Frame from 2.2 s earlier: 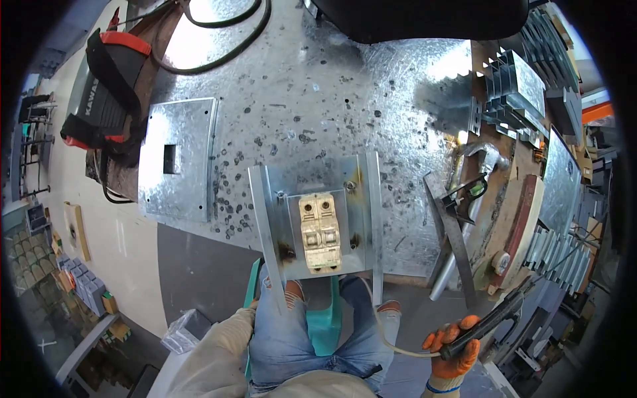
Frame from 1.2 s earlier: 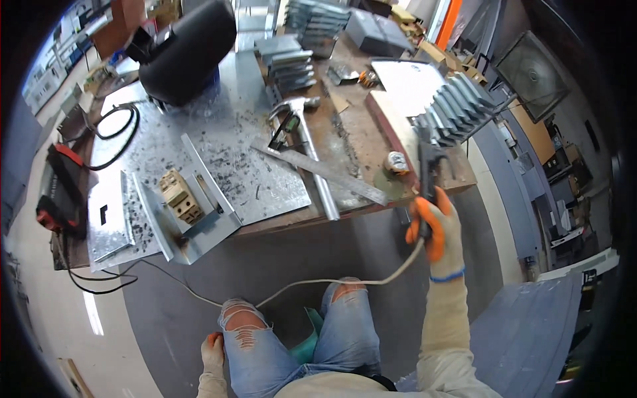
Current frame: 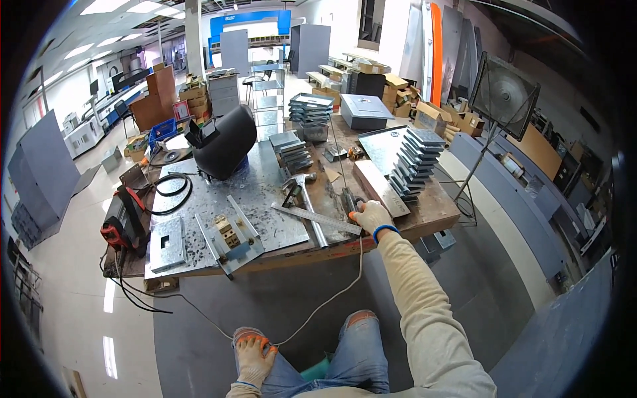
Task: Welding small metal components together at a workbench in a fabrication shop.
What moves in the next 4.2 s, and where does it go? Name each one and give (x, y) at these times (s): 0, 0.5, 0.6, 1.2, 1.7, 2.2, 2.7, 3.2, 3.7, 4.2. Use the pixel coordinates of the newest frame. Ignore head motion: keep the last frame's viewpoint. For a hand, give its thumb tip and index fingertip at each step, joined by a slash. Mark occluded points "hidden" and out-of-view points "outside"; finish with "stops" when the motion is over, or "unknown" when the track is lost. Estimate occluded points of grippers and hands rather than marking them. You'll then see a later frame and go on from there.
left hand: (276, 350)/(267, 343) (276, 349)/(266, 341) (275, 350)/(267, 342) (252, 353)/(246, 345) (258, 355)/(250, 350) (250, 358)/(250, 351) (254, 374)/(252, 368) (342, 352)/(333, 338) (348, 371)/(345, 365) (270, 355)/(265, 351)
right hand: (356, 216)/(365, 215) (367, 213)/(370, 216) (380, 213)/(379, 214) (327, 332)/(325, 325) (282, 346)/(280, 340) (280, 342)/(279, 337) (292, 355)/(287, 349) (370, 340)/(371, 330) (379, 362)/(377, 357) (421, 142)/(440, 127)

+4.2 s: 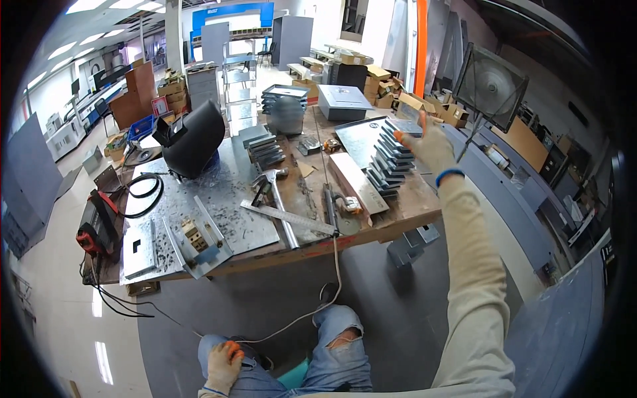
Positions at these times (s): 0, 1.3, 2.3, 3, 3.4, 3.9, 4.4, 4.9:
U-shaped sheet metal enclosure: (197, 239) (197, 239) (232, 233) (223, 230) stops
beige circuit breaker: (193, 235) (193, 235) (220, 222) (200, 217) (227, 173) (303, 185) stops
small flanged metal end plate: (406, 127) (260, 324) (282, 250) (281, 328) (276, 331) (276, 324) (273, 328) (271, 262)
left hand: (249, 358)/(245, 353) (175, 268)/(177, 246) (230, 260)/(233, 238) (208, 234)/(191, 219) (233, 191)/(213, 164) (300, 196)/(295, 174) (219, 246)/(209, 230) (228, 247)/(218, 243)
right hand: (402, 133)/(423, 117) (258, 354)/(259, 301) (267, 285)/(288, 229) (283, 351)/(279, 311) (276, 349)/(274, 319) (275, 340)/(276, 313) (274, 346)/(274, 316) (259, 296)/(276, 240)

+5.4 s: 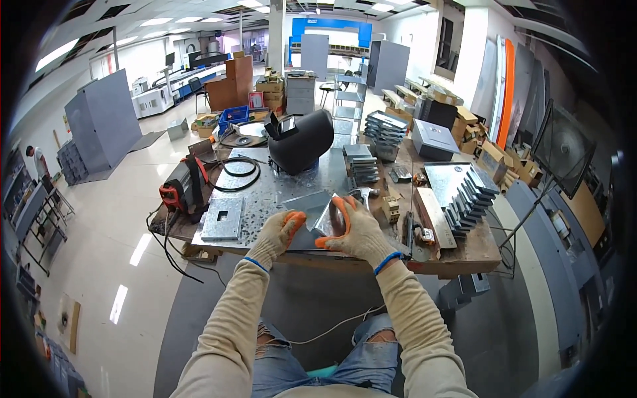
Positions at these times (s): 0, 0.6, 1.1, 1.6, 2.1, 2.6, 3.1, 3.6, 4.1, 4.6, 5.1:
U-shaped sheet metal enclosure: (307, 221) (294, 220) (294, 220) (284, 228) (286, 225) (288, 222) (284, 219) (285, 220) (284, 220) (289, 220) (290, 221)
small flanged metal end plate: (329, 219) (312, 210) (308, 210) (294, 197) (287, 199) (283, 197) (279, 196) (281, 199) (280, 197) (284, 196) (286, 195)
combination square with steel ruler: (395, 244) (395, 244) (395, 244) (395, 244) (395, 244) (359, 225) (358, 205) (336, 191) (326, 209) stops
steel claw hammer: (365, 198) (365, 198) (365, 198) (365, 198) (365, 198) (365, 198) (365, 198) (365, 198) (364, 205) (352, 178) (312, 204)
left hand: (305, 217)/(301, 226) (286, 207)/(293, 220) (288, 211)/(294, 218) (293, 195)/(296, 199) (271, 201)/(278, 200) (270, 201)/(273, 199) (262, 205)/(265, 198) (265, 205)/(268, 198) (269, 204)/(271, 201) (271, 199)/(273, 198) (274, 196)/(276, 196)
right hand: (322, 246)/(338, 200) (302, 237)/(318, 194) (298, 235)/(316, 193) (285, 224)/(299, 184) (331, 186)/(344, 170) (376, 232)/(385, 223) (364, 228)/(364, 210) (332, 210)/(335, 204) (365, 224)/(375, 222) (358, 197)/(361, 175) (365, 231)/(353, 195)

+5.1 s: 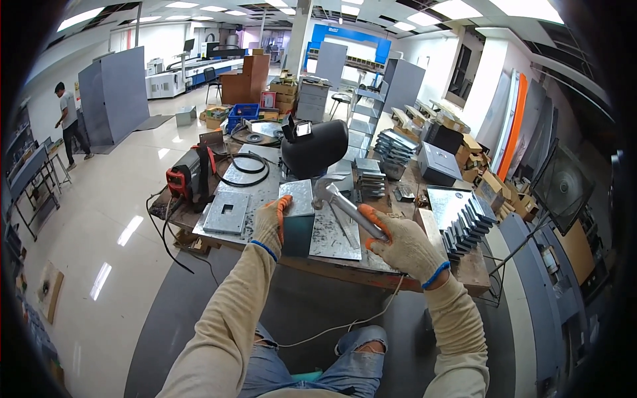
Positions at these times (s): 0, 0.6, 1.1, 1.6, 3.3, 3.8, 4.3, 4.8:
U-shaped sheet metal enclosure: (297, 224) (294, 223) (296, 223) (297, 224) (296, 222) (301, 222) (321, 216) (357, 208)
small flanged metal end plate: (297, 198) (295, 198) (297, 198) (298, 198) (296, 197) (300, 197) (313, 197) (356, 209)
steel claw hammer: (350, 210) (347, 194) (339, 175) (347, 163) (348, 210) (368, 307) (354, 332) (352, 328)
left hand: (286, 197)/(287, 197) (285, 198)/(287, 199) (287, 194)/(288, 194) (288, 196)/(289, 196) (287, 197)/(288, 198) (270, 196)/(274, 192) (290, 243)/(268, 221) (302, 216)/(312, 203)
right hand: (375, 243)/(368, 207) (373, 226)/(363, 192) (356, 200)/(354, 170) (355, 198)/(351, 168) (372, 246)/(369, 216) (359, 338)/(360, 329) (344, 359)/(347, 348) (340, 354)/(343, 347)

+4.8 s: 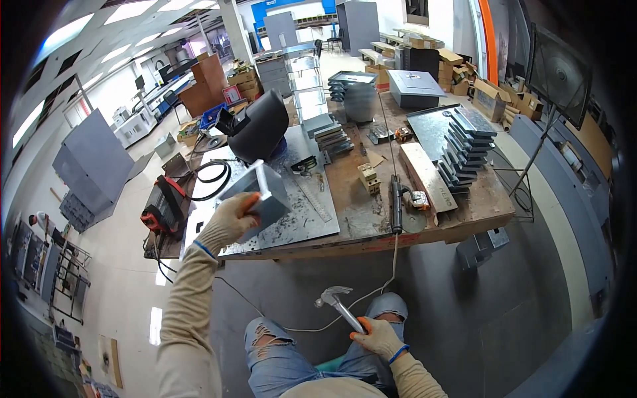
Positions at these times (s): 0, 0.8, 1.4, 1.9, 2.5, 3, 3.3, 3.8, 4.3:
U-shaped sheet metal enclosure: (254, 199) (267, 204) (267, 204) (267, 204) (256, 207) (260, 202) (270, 202) (276, 206) (278, 206)
small flanged metal end plate: (273, 193) (277, 219) (277, 219) (277, 219) (271, 229) (266, 225) (274, 220) stops
combination square with steel ruler: (309, 193) (309, 193) (310, 177) (317, 178) stops
steel claw hammer: (346, 313) (344, 312) (346, 315) (354, 313) (356, 315) (345, 287) (333, 276) (305, 221) (299, 227)
left hand: (254, 211)/(258, 193) (336, 229)/(327, 207) (346, 202)/(337, 196) (269, 181)/(249, 168) (247, 192)/(234, 197) (260, 206)/(243, 202) (265, 191)/(249, 175) (290, 170)/(281, 156) (292, 173)/(282, 160)
right hand: (355, 336)/(359, 326) (352, 334)/(355, 324) (354, 336)/(356, 324) (360, 334)/(363, 325) (361, 335)/(364, 322) (345, 316)/(350, 298) (335, 303)/(341, 276) (321, 261)/(317, 231) (317, 264)/(309, 236)

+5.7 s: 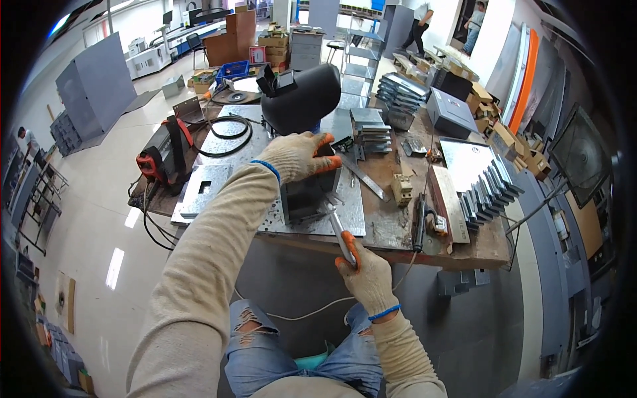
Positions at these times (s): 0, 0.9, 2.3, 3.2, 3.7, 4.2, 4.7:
U-shaped sheet metal enclosure: (310, 189) (310, 185) (271, 179) (287, 190) (289, 193) (286, 194) (302, 200)
small flanged metal end plate: (307, 209) (310, 203) (295, 194) (320, 189) stops
steel claw hammer: (338, 231) (312, 232) (363, 320) (342, 314) (375, 286) (346, 273) (294, 250)
left hand: (341, 159)/(325, 139) (340, 161)/(324, 140) (246, 155)/(253, 142) (272, 102)/(264, 90) (326, 202)/(303, 162) (325, 207)/(309, 161) (324, 206)/(303, 161)
right hand: (344, 263)/(349, 237) (324, 270)/(327, 246) (361, 340)/(368, 320) (343, 337)/(347, 321) (370, 314)/(379, 288) (342, 302)/(346, 274) (299, 281)/(306, 262)

